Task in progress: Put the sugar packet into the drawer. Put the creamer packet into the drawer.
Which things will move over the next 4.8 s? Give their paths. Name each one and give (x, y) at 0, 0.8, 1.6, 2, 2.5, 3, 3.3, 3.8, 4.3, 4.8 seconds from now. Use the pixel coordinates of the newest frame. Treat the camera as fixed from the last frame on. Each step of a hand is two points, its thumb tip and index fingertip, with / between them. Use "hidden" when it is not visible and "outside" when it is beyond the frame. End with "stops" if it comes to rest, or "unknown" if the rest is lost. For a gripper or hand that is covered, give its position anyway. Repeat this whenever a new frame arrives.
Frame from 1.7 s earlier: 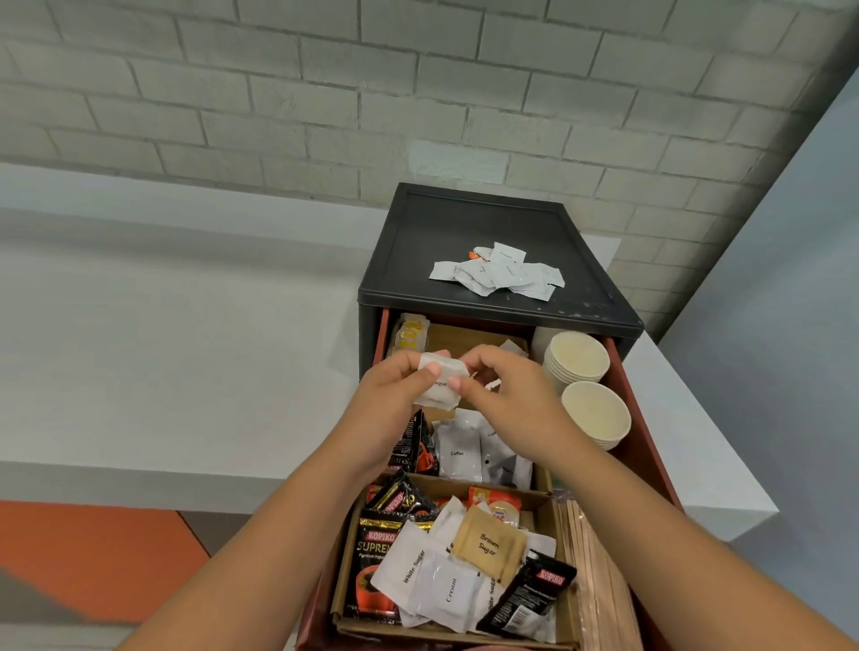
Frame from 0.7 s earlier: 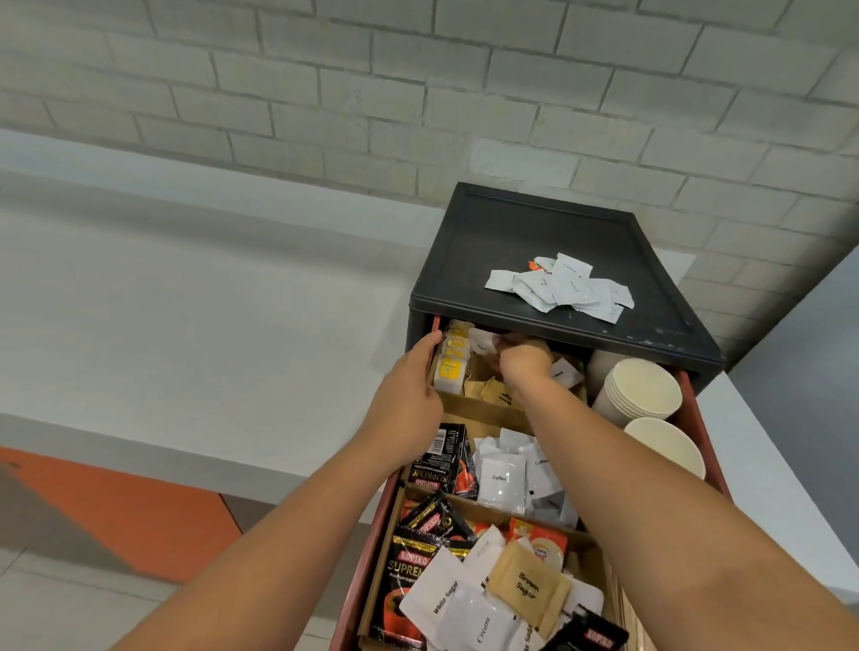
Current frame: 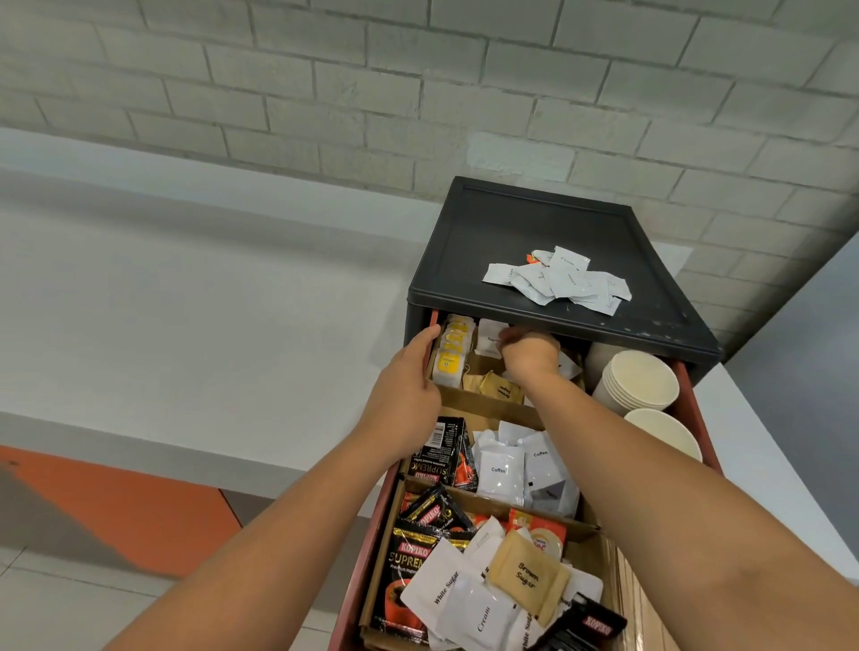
black Kopiko coffee sachet: (582, 628) (559, 635) (510, 619) (522, 604) (552, 518) (538, 441) (547, 424) (592, 409) (593, 424) (494, 436)
brown sugar packet: (528, 576) (528, 576) (477, 580) (484, 562) (546, 459) (545, 390) (544, 375) (555, 357) (450, 357) (421, 348)
white cream packet: hidden hidden hidden hidden (566, 602) (516, 530) (496, 515) (487, 505) (437, 434) (414, 414)
bunch of white sugar packets: hidden hidden hidden hidden (515, 579) (543, 519) (507, 473) (492, 435) (420, 377) (396, 369)
left hand: (432, 375)/(437, 320) (427, 375)/(432, 322) (429, 374)/(436, 321) (430, 374)/(435, 321) (440, 361)/(443, 317) (553, 487)/(559, 447) (530, 467)/(543, 433) (513, 445)/(526, 419) (442, 362)/(453, 350) (413, 348)/(422, 338)
right hand: (505, 341)/(511, 341) (571, 644)/(549, 563) outside/(489, 566) (510, 625)/(497, 553) (539, 537)/(532, 473) (522, 437)/(545, 391) (545, 418)/(534, 391) (583, 403)/(576, 385) (575, 420)/(571, 411) (498, 438)/(480, 417)

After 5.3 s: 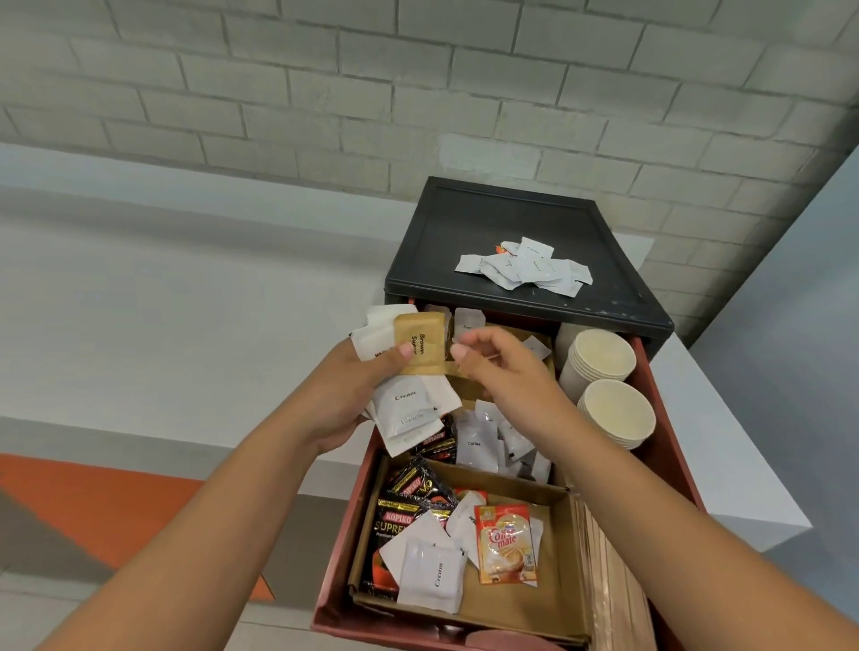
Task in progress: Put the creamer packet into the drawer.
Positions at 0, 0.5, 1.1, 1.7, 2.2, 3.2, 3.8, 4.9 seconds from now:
brown sugar packet: (420, 342) (501, 343) (470, 364) (478, 364) stops
white cream packet: (405, 407) (410, 410) (401, 445) (404, 446) (462, 428) (506, 355) (493, 299) (493, 253)
bunch of white sugar packets: (387, 352) (398, 345) (401, 350) (398, 349) (399, 345) (413, 323) stops
few white sugar packets: hidden (444, 383) (438, 383) (437, 382) (437, 377) (452, 344) (450, 349) (478, 341)
left hand: (412, 343)/(422, 334) (409, 343)/(420, 333) (412, 347)/(418, 337) (410, 348)/(412, 337) (411, 346)/(417, 334) (429, 337)/(431, 319) (442, 345)/(433, 319) (426, 334)/(430, 313)
right hand: (454, 346)/(450, 336) (508, 340)/(507, 329) (480, 354)/(480, 334) (446, 395)/(461, 402) (460, 447)/(453, 402) (504, 370)/(490, 338) (485, 308)/(495, 274) (476, 346)/(485, 310)

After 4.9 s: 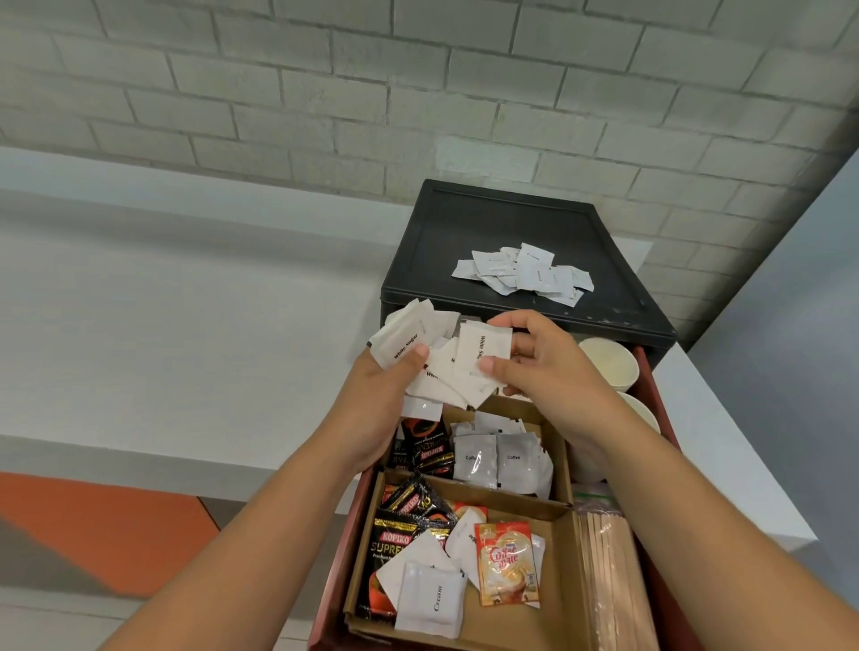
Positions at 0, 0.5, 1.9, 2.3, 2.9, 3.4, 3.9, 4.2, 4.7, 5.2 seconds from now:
bunch of white sugar packets: (407, 336) (409, 337) (401, 336) (402, 336) (407, 339) (444, 325) (489, 321) (475, 321) stops
few white sugar packets: (479, 356) (465, 378) (508, 365) (507, 369) (508, 375) (510, 383) stops
white coffee packet: hidden hidden (424, 363) (426, 363) (432, 368) (440, 377) stops
left hand: (424, 346)/(428, 324) (426, 349)/(430, 326) (416, 346)/(418, 323) (417, 346)/(417, 322) (424, 347)/(431, 325) (446, 362)/(454, 335) stops
right hand: (476, 359)/(485, 321) (459, 380)/(471, 336) (518, 379)/(506, 354) (506, 392)/(511, 369) (483, 337)/(473, 338) (450, 301)/(450, 295) (500, 304)/(513, 275) (482, 305)/(485, 279) (467, 314)/(476, 293) (463, 309)/(467, 292)

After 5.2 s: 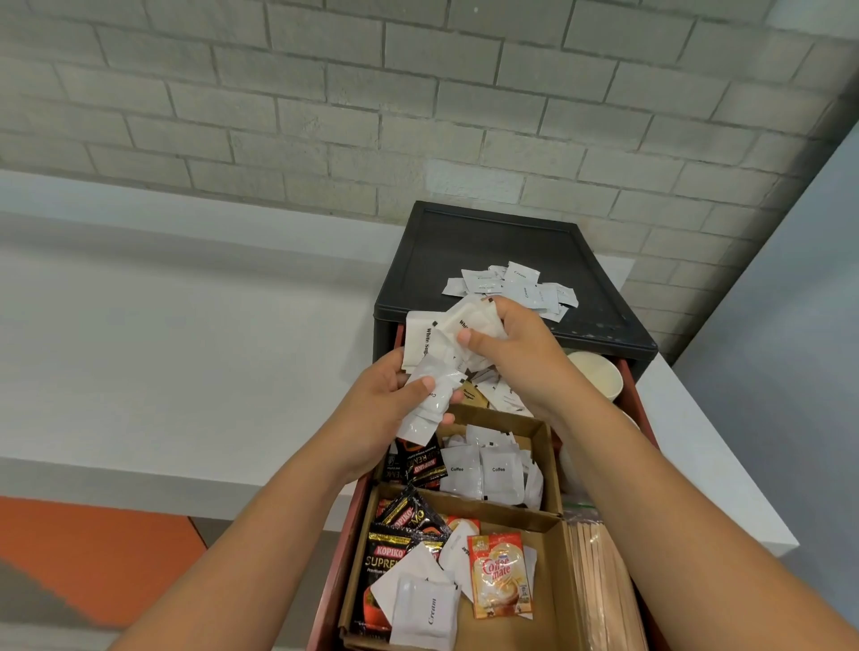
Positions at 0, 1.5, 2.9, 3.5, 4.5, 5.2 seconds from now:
bunch of white sugar packets: (460, 332) (452, 335) hidden hidden hidden (498, 392)
white coffee packet: (434, 385) (431, 388) (429, 382) (469, 375) (500, 475) (500, 475)
white cream packet: (419, 425) (417, 421) (417, 420) (427, 408) (459, 392) (518, 278)
left hand: (435, 376)/(441, 347) (425, 368)/(426, 360) (419, 367)/(426, 328) (423, 407)/(429, 326) (444, 383)/(438, 343) (416, 395)/(435, 376)
right hand: (453, 325)/(457, 309) (457, 330)/(466, 304) (423, 383)/(433, 350) (482, 360)/(499, 342) (456, 394)/(468, 352) (527, 280)/(526, 272)

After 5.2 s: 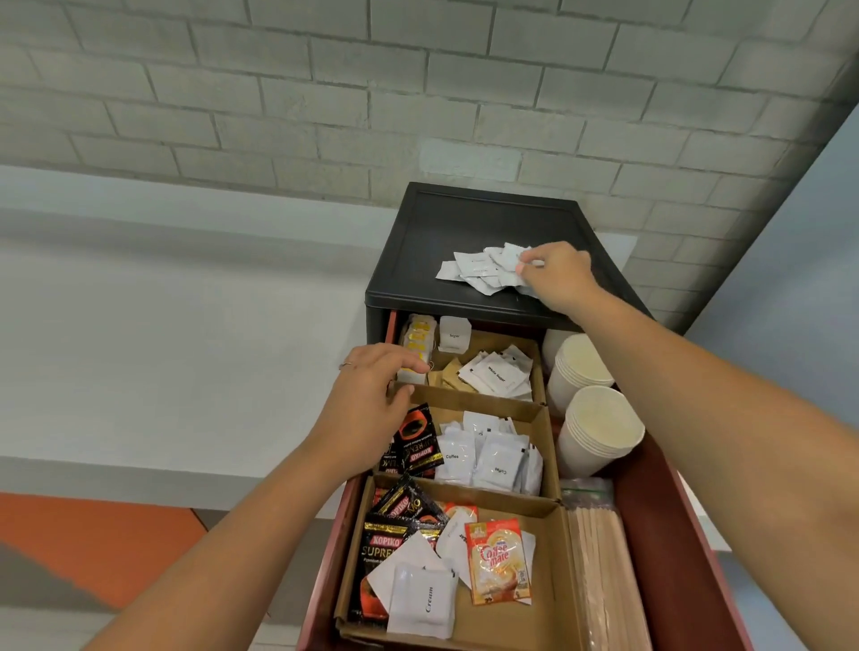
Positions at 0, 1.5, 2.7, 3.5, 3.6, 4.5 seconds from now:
orange Coffee-mate creamer packet: (498, 561) (505, 355) (454, 269) stops
bunch of white sugar and cream packets: (417, 588) (417, 588) (414, 591) (461, 574) (462, 576) (425, 605)
right hand: (523, 261)/(523, 253) (509, 352)/(523, 328) (412, 608)/(399, 520) (499, 586)/(491, 552) (499, 592)/(486, 552) (418, 628)/(400, 551)

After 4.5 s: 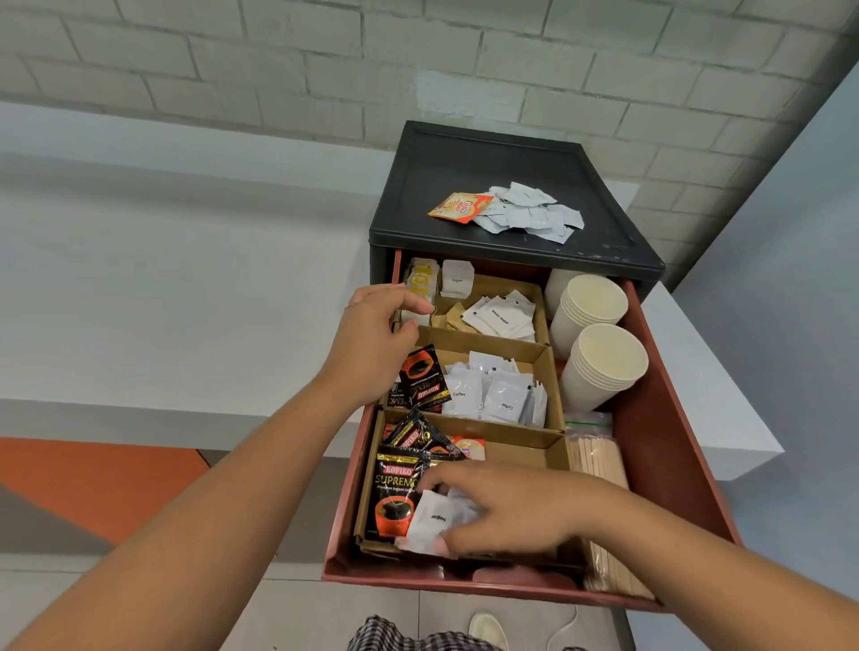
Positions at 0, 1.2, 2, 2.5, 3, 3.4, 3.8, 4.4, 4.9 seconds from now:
bunch of white sugar and cream packets: (440, 522) (465, 536) (463, 540) (491, 391) (471, 351) (465, 329) (475, 309) (507, 303) (528, 308)
white cream packet: hidden (493, 548) (495, 537) (506, 417) (511, 361) (514, 318) (557, 215) (570, 218) (570, 218)
left hand: (412, 315)/(433, 306) (411, 313)/(433, 304) (410, 315)/(433, 305) (484, 315)/(483, 281) (493, 372)/(495, 312) (480, 348)/(484, 296) (476, 328)/(485, 282) (513, 321)/(516, 282) (525, 331)/(523, 292)
right hand: (434, 542)/(412, 477) (445, 531)/(440, 513) (447, 544)/(421, 521) (474, 384)/(462, 361) (472, 326)/(474, 322) (508, 288)/(503, 284) (587, 195)/(553, 189) (501, 283)/(493, 243) (539, 309)/(531, 280)

